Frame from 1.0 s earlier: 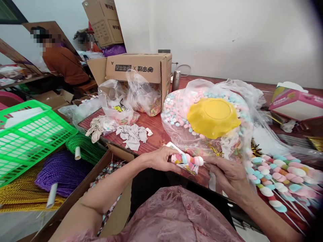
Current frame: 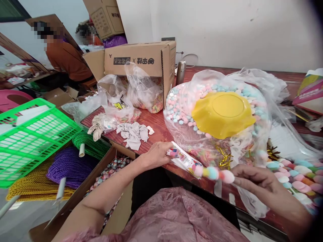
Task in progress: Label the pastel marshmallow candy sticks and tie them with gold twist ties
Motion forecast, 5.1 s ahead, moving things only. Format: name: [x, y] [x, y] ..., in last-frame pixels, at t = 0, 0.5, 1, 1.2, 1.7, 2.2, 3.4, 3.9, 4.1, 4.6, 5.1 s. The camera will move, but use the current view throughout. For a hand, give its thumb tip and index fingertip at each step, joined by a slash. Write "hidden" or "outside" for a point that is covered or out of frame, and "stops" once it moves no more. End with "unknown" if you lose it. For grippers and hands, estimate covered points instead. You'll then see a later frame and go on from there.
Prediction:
pastel marshmallow candy stick: [212, 173] [191, 151] [199, 184] [198, 199] [201, 164] [219, 153] [208, 172] [212, 173] [213, 174] [207, 174] [210, 173]
clear printed candy wrapper: [174, 155] [192, 165] [208, 205] [204, 195] [198, 175] [195, 164] [193, 170] [194, 175] [194, 175] [194, 174] [197, 169]
left hand: [174, 156]/[172, 156] [199, 169]/[200, 158] [202, 190]/[201, 187] [204, 191]/[193, 192] [205, 186]/[207, 164] [195, 164]/[190, 159] [198, 177]/[191, 172] [196, 187]/[196, 177] [199, 190]/[196, 178] [196, 181]/[193, 176] [206, 179]/[196, 175]
right hand: [228, 177]/[226, 181] [197, 162]/[194, 167] [212, 183]/[215, 195] [217, 193]/[213, 198] [211, 172]/[214, 184] [230, 169]/[223, 171] [248, 178]/[230, 172] [256, 180]/[238, 173] [257, 181]/[237, 174] [248, 179]/[230, 173] [248, 187]/[235, 180]

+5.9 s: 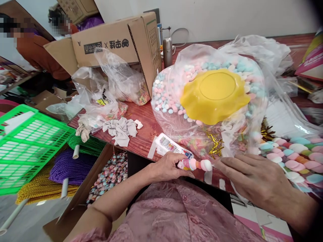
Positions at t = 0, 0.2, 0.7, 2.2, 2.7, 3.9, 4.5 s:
pastel marshmallow candy stick: [194, 164] [192, 165] [189, 166] [176, 161] [176, 169] [173, 166] hidden
clear printed candy wrapper: [185, 164] [185, 164] [186, 165] [180, 159] [183, 164] [176, 161] [188, 164]
left hand: [195, 180]/[191, 169] [195, 176]/[190, 167] [196, 176]/[186, 167] [188, 173]/[185, 161] [186, 168]/[193, 156] [189, 148]/[183, 159] [186, 169]/[182, 175]
right hand: [232, 170]/[215, 165] [225, 175]/[213, 172] [223, 172]/[207, 171] [196, 160]/[191, 162] [207, 157]/[195, 161] [192, 151]/[183, 144] [194, 163]/[189, 166]

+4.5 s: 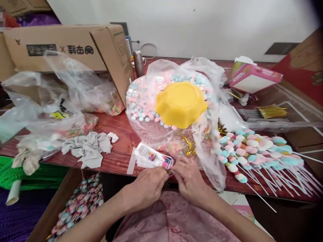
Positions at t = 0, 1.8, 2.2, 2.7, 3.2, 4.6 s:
pastel marshmallow candy stick: hidden [168, 165] [165, 163] [168, 172] [159, 207] [143, 183]
clear printed candy wrapper: [168, 172] [168, 167] [167, 166] [168, 172] [160, 208] [138, 184]
gold twist tie: hidden [173, 150] [171, 156] [178, 166] [180, 217] hidden
left hand: [167, 178]/[164, 185] [172, 152]/[172, 161] [170, 152]/[168, 165] [177, 167]/[169, 176] [182, 224]/[174, 220] [137, 189]/[141, 189]
right hand: [174, 169]/[169, 174] [175, 152]/[167, 150] [174, 158]/[174, 149] [174, 170]/[174, 174] [189, 212]/[171, 217] [134, 189]/[135, 199]

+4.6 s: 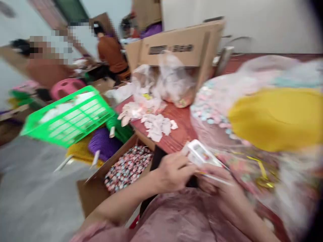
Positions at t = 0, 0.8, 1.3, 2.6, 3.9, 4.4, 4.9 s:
pastel marshmallow candy stick: hidden hidden hidden [273, 193] [249, 192] [237, 189] [241, 186]
clear printed candy wrapper: hidden hidden hidden [221, 170] [230, 176] [219, 177] [221, 176]
left hand: [193, 174]/[195, 176] [207, 160]/[213, 163] [213, 159]/[217, 160] [215, 165]/[214, 169] [225, 174]/[222, 173] [215, 176]/[215, 175] [221, 178]/[219, 175]
right hand: [195, 171]/[189, 179] outside outside outside [299, 233]/[290, 227] [293, 233]/[275, 218] [308, 222]/[286, 210]

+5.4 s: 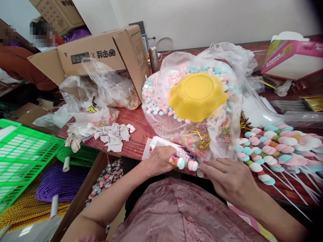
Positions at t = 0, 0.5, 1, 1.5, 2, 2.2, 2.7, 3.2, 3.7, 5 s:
pastel marshmallow candy stick: [183, 163] [181, 162] [182, 162] [182, 158] [182, 148] [169, 155] [173, 153] [169, 156] [164, 155] [167, 157]
clear printed candy wrapper: [175, 161] [175, 161] [177, 161] [182, 158] [169, 144] [165, 150] [167, 150] [168, 151] [157, 146] [165, 145]
left hand: [173, 160]/[172, 160] [175, 162]/[173, 161] [172, 159]/[175, 159] [178, 158]/[178, 159] [149, 149]/[149, 143] [152, 143]/[160, 136] [154, 136]/[161, 145] [158, 137]/[163, 148] [160, 138]/[166, 151] [166, 142]/[172, 151]
right hand: [210, 168]/[201, 168] [204, 167]/[196, 165] [205, 166]/[196, 166] [199, 163]/[192, 166] [201, 163]/[197, 160] [190, 167]/[184, 163] [192, 163]/[188, 160] [186, 167]/[179, 165] [181, 170]/[173, 167] [187, 172]/[185, 167]

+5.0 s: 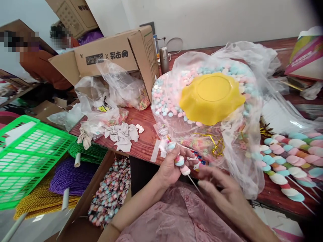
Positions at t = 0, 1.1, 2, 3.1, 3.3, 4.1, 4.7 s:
pastel marshmallow candy stick: [179, 161] [184, 156] [188, 157] [186, 156] [182, 157] [183, 145] [177, 151]
clear printed candy wrapper: [177, 149] [176, 149] [182, 151] [180, 151] [183, 152] [181, 153] [184, 158]
left hand: [178, 145]/[184, 155] [158, 129]/[164, 141] [177, 140]/[177, 148] [175, 139]/[178, 148] [177, 139]/[179, 148] [170, 165]/[173, 148] [176, 160]/[172, 155]
right hand: [201, 179]/[198, 173] [202, 177]/[198, 181] [206, 175]/[202, 175] [208, 170]/[202, 166] [197, 172]/[196, 181] [205, 157]/[200, 158] [200, 150]/[193, 149]

